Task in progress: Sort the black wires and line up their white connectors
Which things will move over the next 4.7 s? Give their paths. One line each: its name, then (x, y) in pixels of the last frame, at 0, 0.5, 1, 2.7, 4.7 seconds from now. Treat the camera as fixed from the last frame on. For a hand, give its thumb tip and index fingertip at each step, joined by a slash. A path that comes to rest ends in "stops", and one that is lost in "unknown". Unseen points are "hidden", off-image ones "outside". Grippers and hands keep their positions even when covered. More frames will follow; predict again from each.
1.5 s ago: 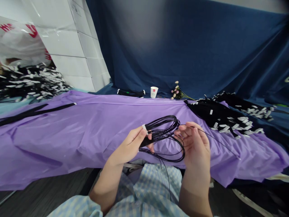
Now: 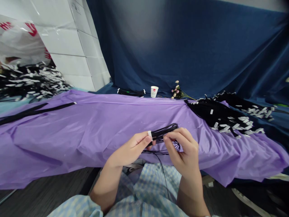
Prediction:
black wire bundle with white connectors: (163, 136) (162, 135) (161, 136) (164, 145) (165, 137)
right hand: (167, 138)/(165, 140) (167, 137)/(165, 142) (165, 138)/(163, 143) (162, 152)/(158, 150) (182, 130)/(172, 130)

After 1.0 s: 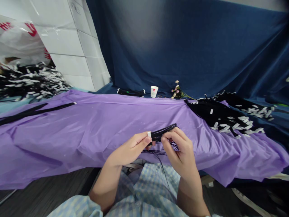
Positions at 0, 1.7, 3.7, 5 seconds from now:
black wire bundle with white connectors: (161, 136) (164, 145) (165, 137) (139, 118)
right hand: (165, 138)/(163, 143) (162, 152)/(158, 150) (182, 129)/(172, 130) (185, 132)/(179, 133)

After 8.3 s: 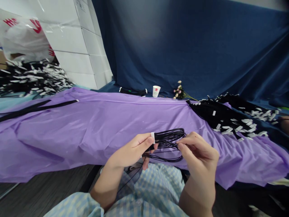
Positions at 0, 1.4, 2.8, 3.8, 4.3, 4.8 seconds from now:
black wire bundle with white connectors: (166, 142) (162, 130) (151, 118) (162, 130) (167, 143) (164, 142)
left hand: (154, 138)/(155, 150) (147, 128)/(149, 137) (139, 116)/(141, 123) (147, 123)/(150, 133) (156, 135)/(155, 147) (154, 136)/(154, 147)
right hand: (179, 142)/(177, 146) (180, 136)/(182, 130) (177, 125)/(174, 124) (210, 141)/(210, 131) (216, 141)/(216, 139) (170, 147)/(174, 152)

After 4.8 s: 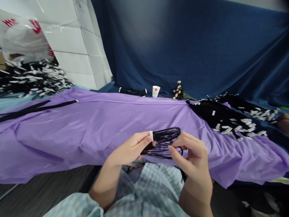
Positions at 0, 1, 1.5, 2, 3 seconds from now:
black wire bundle with white connectors: (163, 142) (163, 145) (161, 145) (160, 142) (177, 140)
left hand: (153, 136)/(154, 147) (154, 137)/(153, 149) (154, 137)/(153, 149) (152, 135)/(152, 147) (163, 135)/(164, 138)
right hand: (170, 146)/(173, 152) (170, 144)/(169, 146) (166, 144)/(164, 144) (162, 141)/(165, 133) (234, 124)/(218, 140)

